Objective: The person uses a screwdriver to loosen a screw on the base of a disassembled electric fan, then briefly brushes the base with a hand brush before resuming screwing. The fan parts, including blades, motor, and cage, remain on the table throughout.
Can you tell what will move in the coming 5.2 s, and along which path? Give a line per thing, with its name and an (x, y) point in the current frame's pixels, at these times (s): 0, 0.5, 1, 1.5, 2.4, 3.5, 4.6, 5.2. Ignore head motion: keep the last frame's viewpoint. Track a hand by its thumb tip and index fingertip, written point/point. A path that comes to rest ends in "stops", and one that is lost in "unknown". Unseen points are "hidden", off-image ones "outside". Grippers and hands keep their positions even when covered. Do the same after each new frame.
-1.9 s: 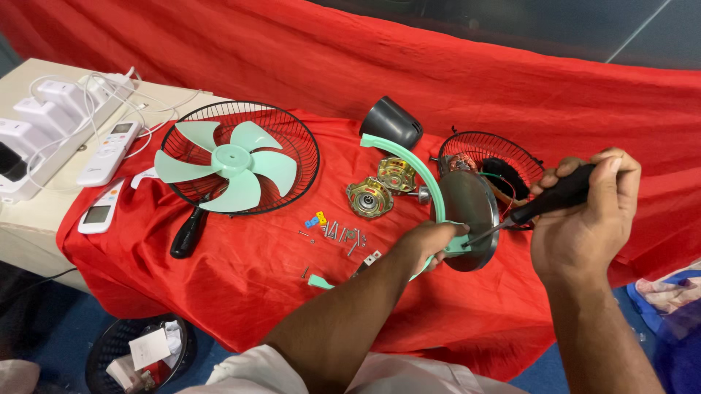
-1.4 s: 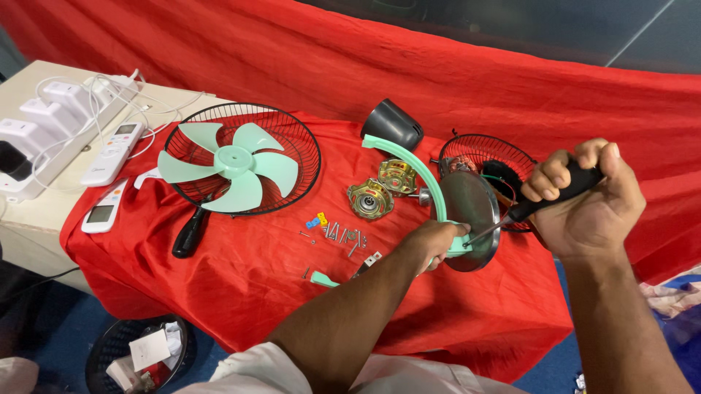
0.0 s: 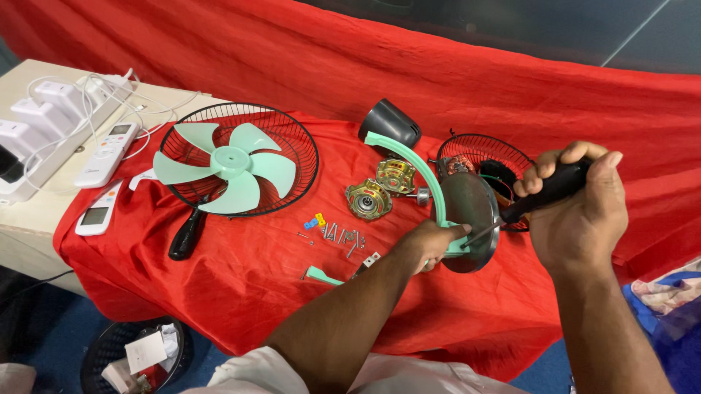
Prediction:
right hand: (620, 162)/(572, 177) (561, 164)/(560, 151) (596, 165)/(567, 160) (555, 171)/(559, 161) (555, 166)/(567, 159) (560, 176)/(563, 163) (620, 165)/(591, 165) (563, 181)/(572, 151)

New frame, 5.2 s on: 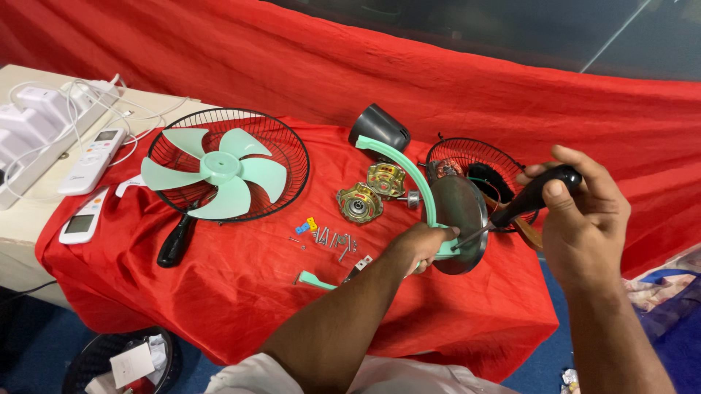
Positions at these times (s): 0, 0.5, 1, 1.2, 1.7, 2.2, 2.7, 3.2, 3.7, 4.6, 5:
right hand: (546, 184)/(554, 155) (555, 175)/(560, 164) (572, 176)/(558, 159) (550, 170)/(559, 160) (567, 184)/(554, 172) (532, 176)/(553, 149) (555, 172)/(545, 157) (555, 164)/(560, 144) (553, 160)/(554, 157) (543, 166)/(549, 149) (573, 171)/(549, 162)

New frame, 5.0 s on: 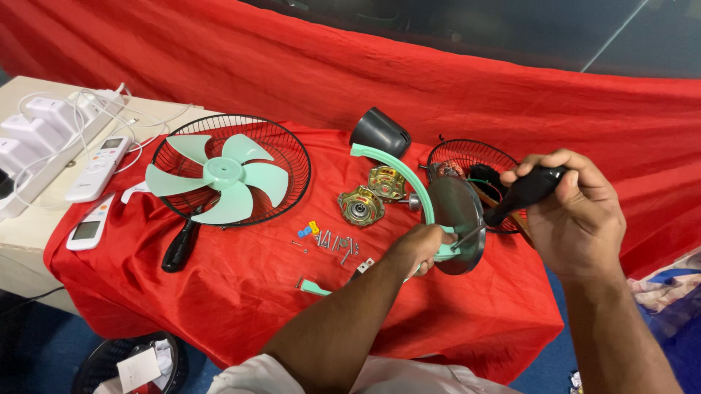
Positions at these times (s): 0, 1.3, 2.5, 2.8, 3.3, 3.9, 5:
right hand: (571, 169)/(547, 161) (577, 168)/(562, 156) (539, 169)/(547, 171) (545, 171)/(553, 143) (551, 175)/(561, 142) (581, 190)/(570, 182) (583, 164)/(550, 157)

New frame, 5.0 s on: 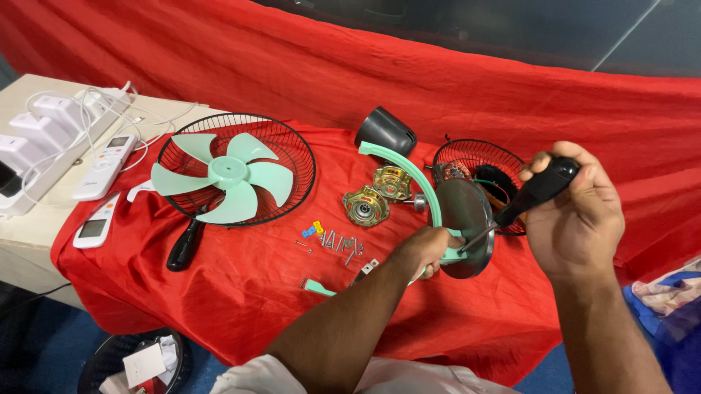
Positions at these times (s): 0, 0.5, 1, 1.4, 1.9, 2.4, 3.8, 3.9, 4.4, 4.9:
black-handled screwdriver: (522, 201) (526, 206) (514, 204) (513, 205) (510, 202) (549, 214) (513, 213) (514, 212) (500, 203) (506, 203)
right hand: (594, 165)/(560, 157) (591, 156)/(567, 159) (566, 177)/(557, 153) (585, 170)/(550, 165) (564, 179)/(551, 149) (669, 163)/(597, 203) (587, 158)/(557, 175) (570, 161)/(548, 173) (527, 171)/(532, 142) (558, 161)/(546, 157)

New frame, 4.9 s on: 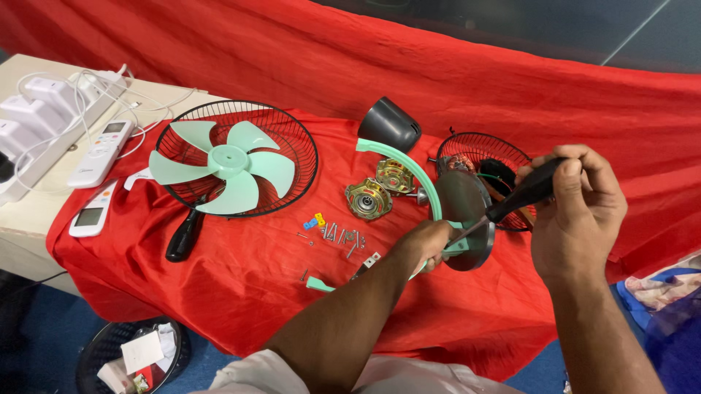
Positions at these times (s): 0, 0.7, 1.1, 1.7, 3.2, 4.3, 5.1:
right hand: (569, 158)/(556, 153) (575, 174)/(552, 162) (567, 166)/(558, 163) (586, 180)/(562, 162) (566, 179)/(541, 159) (571, 171)/(560, 162) (583, 174)/(565, 169)

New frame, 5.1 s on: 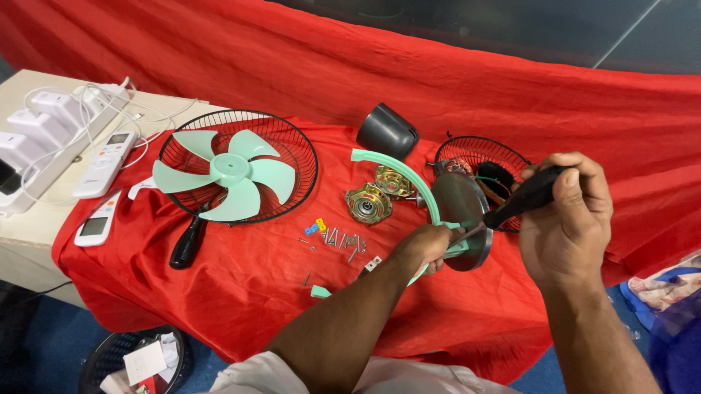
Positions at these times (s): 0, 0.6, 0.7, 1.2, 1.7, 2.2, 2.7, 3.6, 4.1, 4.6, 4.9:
left hand: (451, 231)/(464, 235) (451, 231)/(465, 234) (451, 231)/(465, 236) (453, 231)/(462, 245) (452, 232)/(463, 244) (457, 230)/(456, 248) (456, 229)/(459, 248) (454, 231)/(460, 248) stops
right hand: (576, 172)/(558, 167) (563, 175)/(552, 166) (560, 173)/(550, 161) (592, 169)/(554, 154) (584, 163)/(554, 144) (565, 166)/(543, 154) (562, 168)/(553, 156) (568, 162)/(547, 155) (572, 162)/(551, 160) (607, 163)/(554, 152) (567, 164)/(554, 153)

